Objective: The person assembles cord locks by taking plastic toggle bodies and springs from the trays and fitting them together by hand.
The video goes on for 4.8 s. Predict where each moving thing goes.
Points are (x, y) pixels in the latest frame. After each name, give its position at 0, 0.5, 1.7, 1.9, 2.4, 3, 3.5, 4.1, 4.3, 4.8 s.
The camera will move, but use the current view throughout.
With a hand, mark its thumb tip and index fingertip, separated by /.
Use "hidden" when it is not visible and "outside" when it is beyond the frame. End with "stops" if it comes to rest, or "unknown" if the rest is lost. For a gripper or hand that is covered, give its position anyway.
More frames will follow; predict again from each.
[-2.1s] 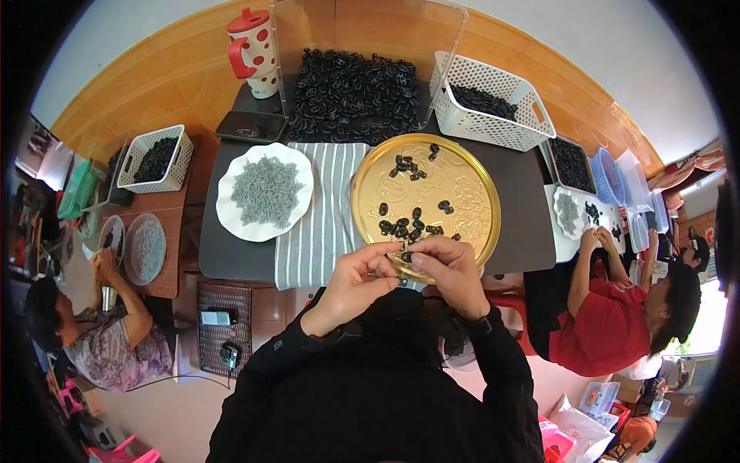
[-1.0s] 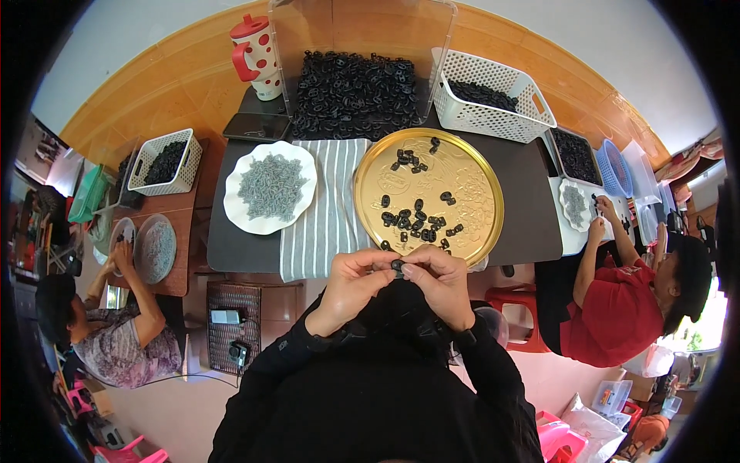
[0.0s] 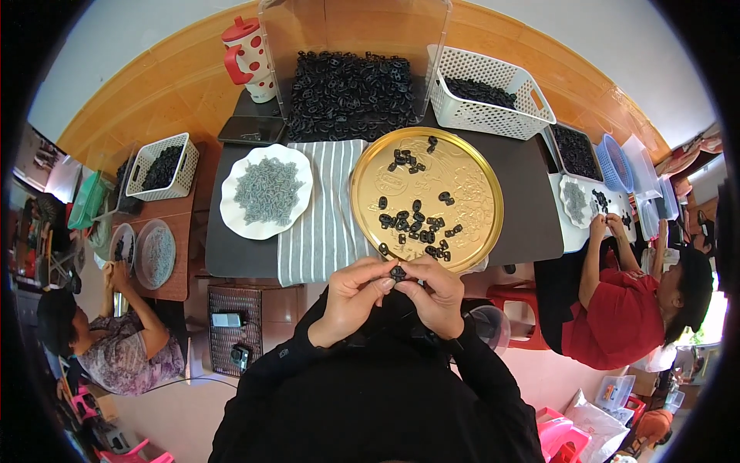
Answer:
small metal spring: hidden hidden hidden hidden hidden hidden hidden (410, 255) (390, 266) (387, 266)
left hand: (390, 283)/(399, 263) (387, 282)/(397, 264) (368, 263)/(371, 243) (368, 266)/(373, 250) (367, 267)/(373, 253) (383, 280)/(389, 274) (375, 272)/(382, 264) stops
right hand: (400, 283)/(402, 267) (396, 283)/(402, 269) (461, 133)/(457, 126) (441, 153)/(434, 144) (431, 199)/(432, 191) (409, 270)/(409, 266) (434, 251)/(433, 248) (420, 259)/(418, 256) (399, 265)/(398, 264) (393, 266)/(394, 265)

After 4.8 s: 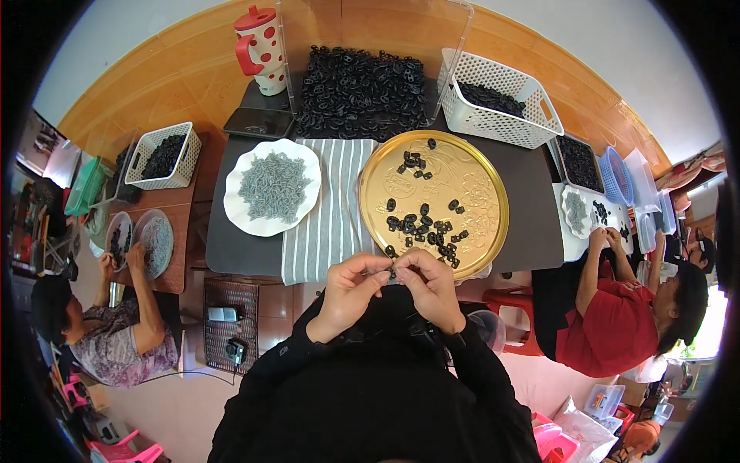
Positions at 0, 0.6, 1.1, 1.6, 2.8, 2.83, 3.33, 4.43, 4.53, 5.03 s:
black oval toggle body: hidden hidden hidden (435, 249) (402, 262) (402, 262) (400, 263) (393, 271) (392, 271) (395, 277)
right hand: (399, 270)/(400, 269) (401, 273)/(401, 273) (453, 253)/(453, 248) (443, 256)/(442, 250) (409, 267)/(408, 257) (409, 267)/(408, 258) (408, 267)/(407, 260) (392, 283)/(397, 260) (392, 283)/(398, 261) (396, 285)/(399, 266)

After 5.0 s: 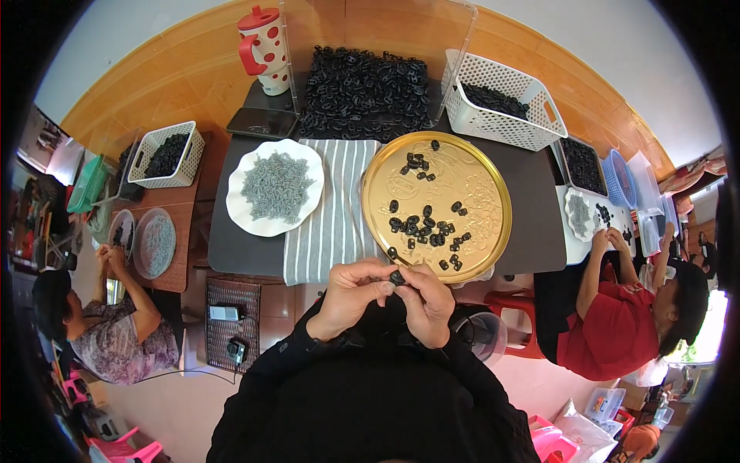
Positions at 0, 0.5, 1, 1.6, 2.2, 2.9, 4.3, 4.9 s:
black oval toggle body: hidden hidden hidden hidden (391, 254) (358, 251) (351, 247) (351, 247)
left hand: (391, 286)/(397, 267) (393, 284)/(399, 267) (374, 273)/(380, 255) (376, 270)/(383, 256) (386, 272)/(392, 255) (355, 257)/(357, 247) (415, 249)/(418, 246) (390, 249)/(389, 244)
right hand: (397, 287)/(401, 268) (406, 281)/(405, 270) (472, 157)/(468, 152) (439, 159)/(434, 150) (417, 243)/(414, 234) (445, 256)/(444, 253) (431, 267)/(435, 248) (442, 265)/(438, 260)

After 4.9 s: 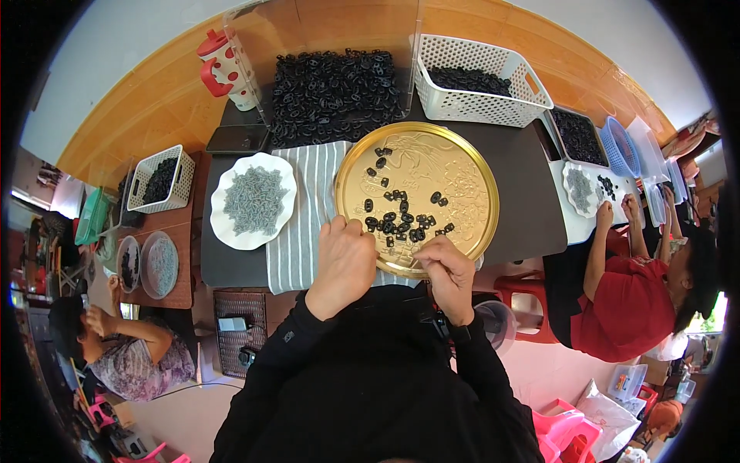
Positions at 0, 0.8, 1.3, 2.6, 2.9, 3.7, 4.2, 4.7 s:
black oval toggle body: (330, 252) (330, 252) (330, 252) hidden hidden hidden (360, 253) (371, 259)
small black toggle plunger: hidden (391, 241) (396, 257) (380, 270) (339, 256) (311, 259) (344, 265) (368, 271)
left hand: (370, 250)/(369, 245) (386, 244)/(387, 240) (395, 263)/(397, 255) (374, 273)/(380, 264) (334, 263)/(337, 250) (303, 262)/(305, 252) (336, 267)/(339, 255) (359, 271)/(365, 258)
right hand: (424, 261)/(417, 256) (419, 256)/(416, 251) (413, 253)/(413, 246) (388, 266)/(384, 261) (400, 253)/(401, 241) (337, 269)/(329, 261) (367, 258)/(361, 247) (375, 264)/(371, 250)

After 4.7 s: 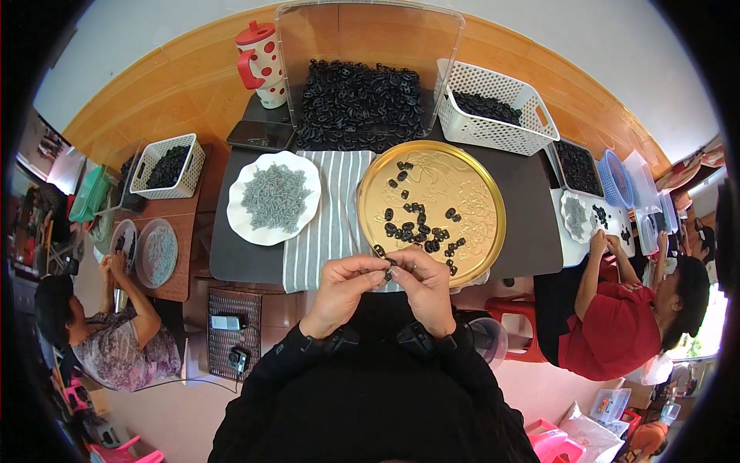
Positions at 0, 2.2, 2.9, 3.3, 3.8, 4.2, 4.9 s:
black oval toggle body: (391, 264) (388, 268) (389, 271) (388, 270) (389, 272) (391, 276) (391, 281)
right hand: (393, 270)/(392, 256) (398, 268)/(397, 267) (397, 271)/(394, 269) (391, 280)/(392, 259) (394, 281)/(393, 260) stops

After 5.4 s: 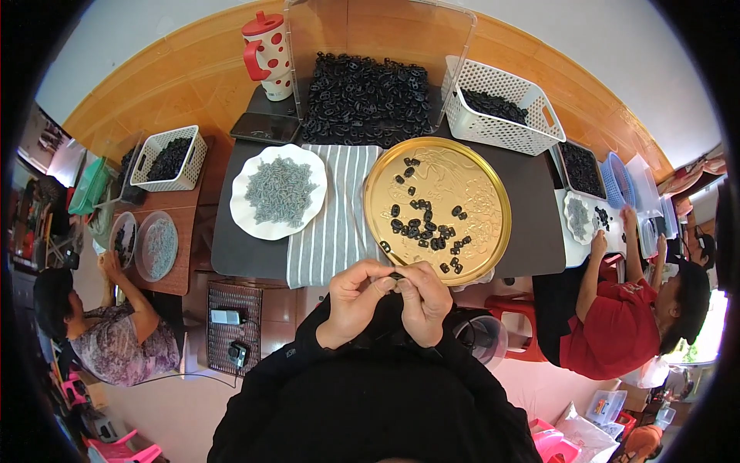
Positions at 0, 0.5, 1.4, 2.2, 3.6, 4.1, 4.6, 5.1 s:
small metal spring: hidden hidden hidden hidden (436, 263) (433, 262) (406, 275) hidden
left hand: (390, 281)/(394, 272) (381, 276)/(384, 256) (368, 268)/(372, 256) (379, 274)/(384, 263) (377, 256)/(389, 249) (357, 249)/(361, 239) (396, 276)/(407, 266) (387, 271)/(396, 265)
right hand: (401, 280)/(401, 267) (503, 166)/(498, 159) (420, 169)/(409, 158) (427, 210)/(422, 206) (444, 263)/(443, 257) (441, 266)/(438, 258) (420, 274)/(418, 269) (426, 271)/(422, 262)

